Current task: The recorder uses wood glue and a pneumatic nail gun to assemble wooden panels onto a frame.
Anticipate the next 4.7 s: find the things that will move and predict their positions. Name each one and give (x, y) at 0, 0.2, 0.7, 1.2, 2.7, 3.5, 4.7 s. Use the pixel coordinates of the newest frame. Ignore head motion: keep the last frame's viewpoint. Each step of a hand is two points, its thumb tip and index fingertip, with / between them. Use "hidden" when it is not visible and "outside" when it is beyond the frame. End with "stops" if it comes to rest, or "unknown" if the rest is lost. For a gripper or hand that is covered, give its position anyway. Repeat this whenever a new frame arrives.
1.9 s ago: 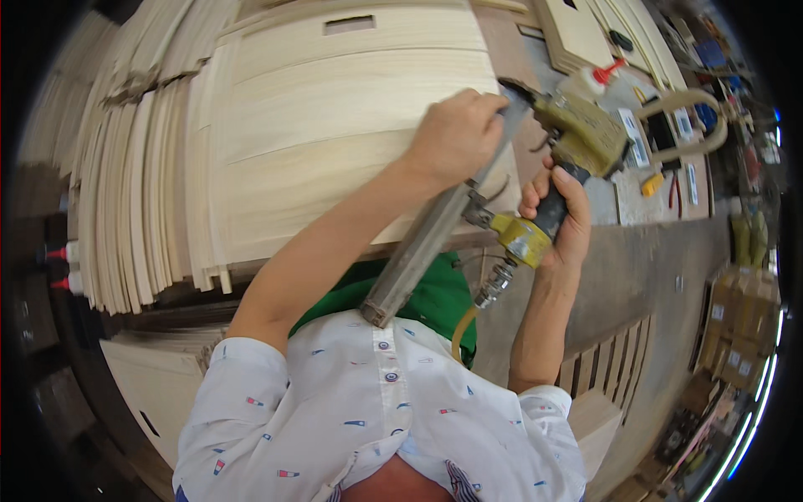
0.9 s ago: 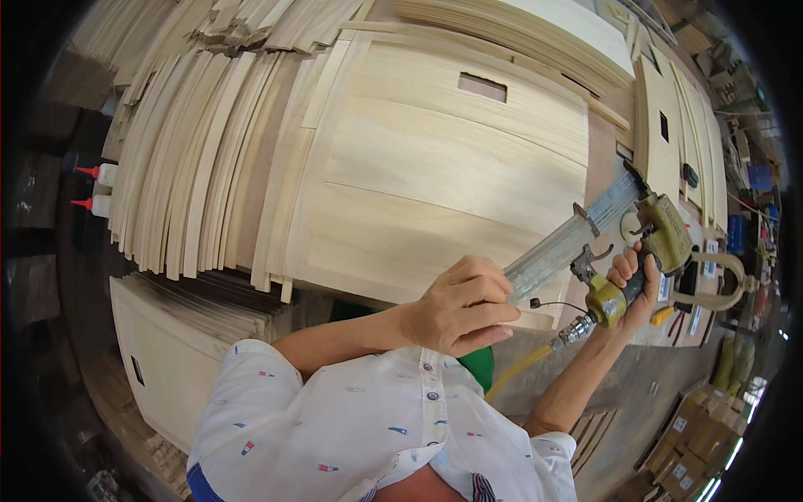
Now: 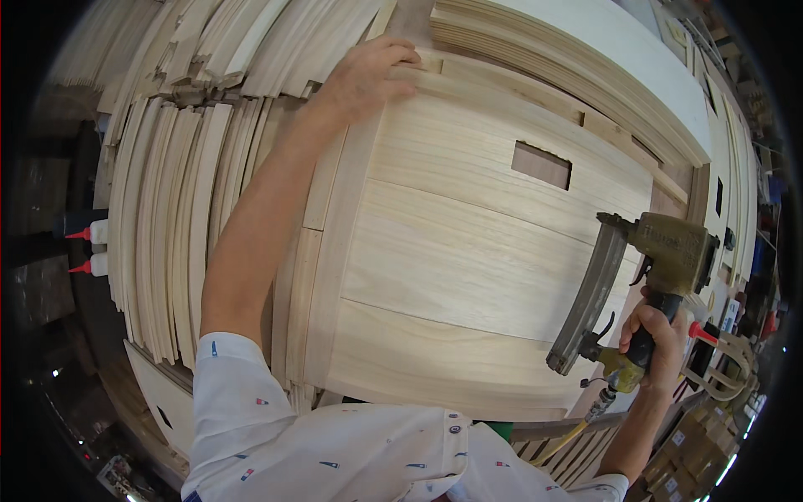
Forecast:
olive-green pneumatic nail gun: (646, 282) (635, 281) (632, 286) (631, 284) (645, 181) (684, 351) (616, 424)
left hand: (408, 88)/(416, 60) (410, 87)/(417, 64) (414, 84)/(417, 65) (447, 93)/(454, 57) (459, 90)/(462, 59) (448, 84)/(455, 54) (540, 400)/(547, 400)
right hand: (649, 306)/(645, 288) (632, 304)/(630, 289) (629, 302)/(629, 290) (627, 283)/(629, 284) (644, 171)/(640, 178) (682, 360)/(681, 358) (618, 423)/(619, 418)

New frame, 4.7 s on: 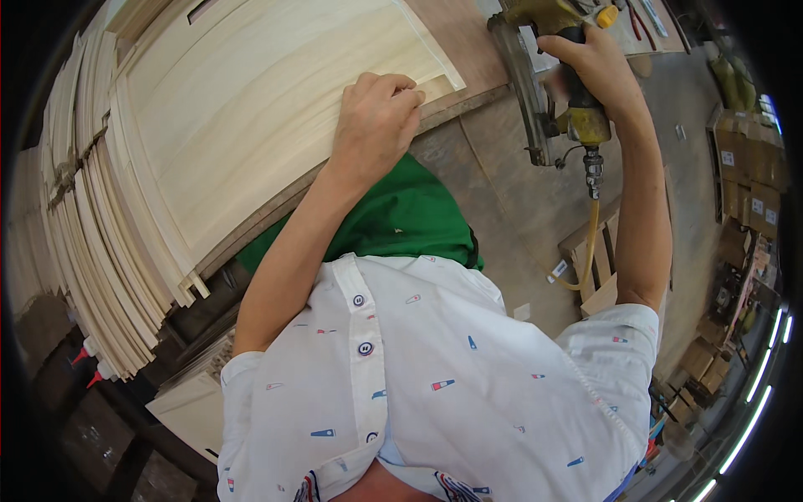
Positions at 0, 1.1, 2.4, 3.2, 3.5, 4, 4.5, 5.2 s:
olive-green pneumatic nail gun: (552, 50) (462, 105) (161, 262) (257, 162) (376, 75) outside (518, 16) (524, 22)
left hand: (415, 107)/(417, 98) (418, 113)/(413, 108) (206, 245)/(194, 229) (206, 241)/(194, 222) (210, 243)/(198, 223) (176, 271)/(170, 257) (120, 190)/(112, 187) (109, 234)/(97, 235)
right hand: (543, 40)/(552, 46) (502, 103)/(508, 90) (194, 231)/(204, 206) (356, 131)/(376, 107) (459, 78)/(470, 65) outside/(546, 9) (540, 10)/(542, 23) (543, 16)/(547, 28)

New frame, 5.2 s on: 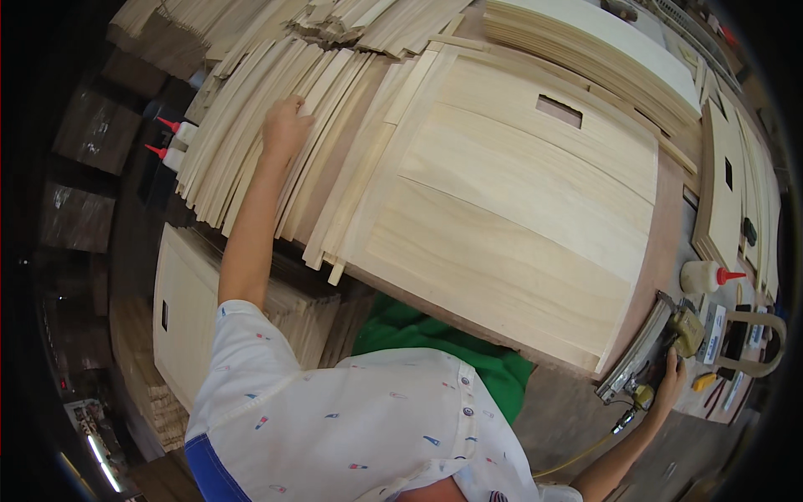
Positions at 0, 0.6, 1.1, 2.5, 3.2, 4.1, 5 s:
olive-green pneumatic nail gun: (662, 349) (667, 348) (667, 348) (667, 348) (667, 348) (665, 350) (694, 169)
narrow wooden strip: hidden outside (449, 33) (645, 255) (630, 290) (643, 258) (641, 251)
left hand: (308, 118)/(300, 104) (362, 27)/(359, 25) (410, 96)/(418, 92) (646, 265)/(656, 245) (642, 267)/(655, 251) (648, 251)/(656, 233) (643, 252)/(653, 237)
right hand: (675, 350)/(669, 356) (677, 371)/(682, 369) (619, 259)/(619, 241) (616, 318)/(641, 306) (612, 308)/(630, 304) (670, 352)/(667, 355) (690, 156)/(689, 168)

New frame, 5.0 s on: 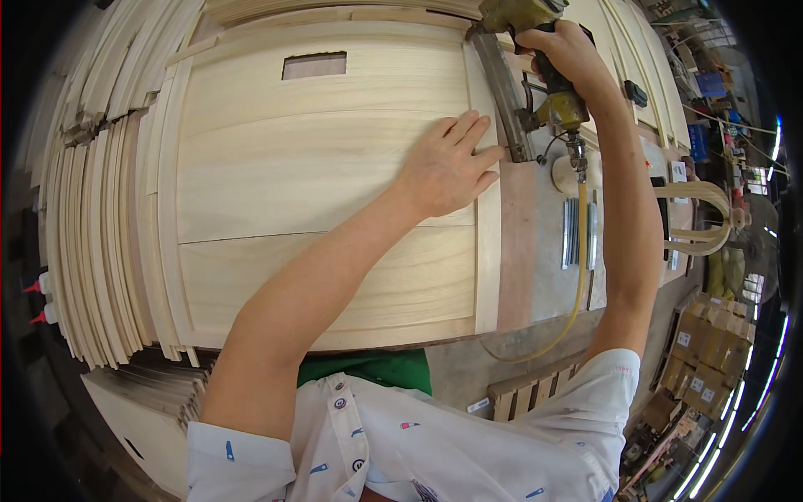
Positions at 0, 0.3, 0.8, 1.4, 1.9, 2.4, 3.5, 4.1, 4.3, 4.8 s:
olive-green pneumatic nail gun: (533, 53) (531, 55) (602, 171) (562, 331) (563, 344) (559, 375) (541, 378) (549, 101) (537, 75) (547, 115)
left hand: (492, 174)/(499, 152) (491, 174)/(497, 152) (489, 170)/(498, 148) (461, 325)/(479, 308) (467, 311)/(477, 297) (467, 308)/(479, 297) (473, 319)/(476, 308) (455, 326)/(477, 309) stops
right hand: (523, 39)/(527, 53) (518, 34)/(521, 41) (596, 160)/(599, 160) (565, 319)/(564, 321) (567, 328)/(564, 323) (554, 376)/(561, 368) (537, 380)/(544, 376) (541, 77)/(543, 89) (524, 50)/(528, 63) (536, 85)/(539, 100)

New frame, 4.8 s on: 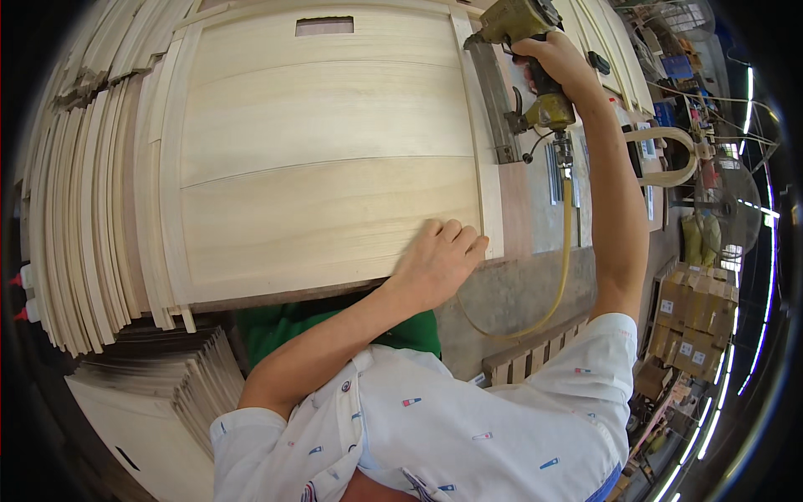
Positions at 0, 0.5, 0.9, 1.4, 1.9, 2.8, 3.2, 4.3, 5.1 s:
olive-green pneumatic nail gun: (527, 63) (535, 95) (545, 131) (551, 183) (558, 243) (563, 190) (580, 198) stops
large assembled wooden panel with handle slot: (329, 132) (329, 132) (329, 132) (329, 132) (329, 132) (329, 132) (318, 135) (190, 214) (191, 481)
narrow wooden strip: (482, 125) (482, 125) (482, 125) (482, 125) (482, 125) (482, 125) (482, 125) (412, 47) (231, 458)
left hand: (463, 261)/(482, 242) (464, 261)/(483, 241) (462, 259)/(481, 241) (463, 256)/(483, 238) (463, 258)/(480, 240) (297, 287)/(293, 262) (300, 291)/(292, 266) (140, 370)/(125, 357) outside
right hand: (515, 41)/(517, 55) (531, 86)/(533, 98) (541, 120)/(541, 129) (547, 175)/(547, 183) (552, 247)/(557, 247) (572, 191)/(571, 192) (523, 199)/(525, 184) (449, 181)/(450, 145) (148, 403)/(141, 380)

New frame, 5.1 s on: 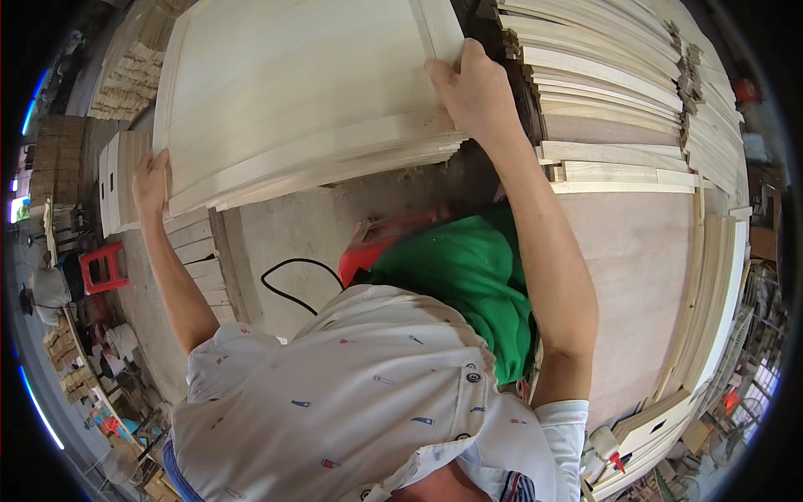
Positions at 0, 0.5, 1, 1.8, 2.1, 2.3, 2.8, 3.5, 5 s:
large assembled wooden panel with handle slot: (301, 88) (296, 95) (594, 81) stops
wooden board with rectangular slot: (655, 427) (655, 427) (655, 427) (655, 427) (652, 424) (651, 425) (710, 392) (671, 277) (649, 271)
right hand: (432, 65)/(461, 66) (453, 141)/(464, 64) (437, 122)/(454, 66) (679, 386)/(680, 389) (656, 407)/(651, 421) (652, 410)/(646, 422) (703, 397)/(714, 397) (649, 319)/(668, 302) (697, 381)/(691, 385)

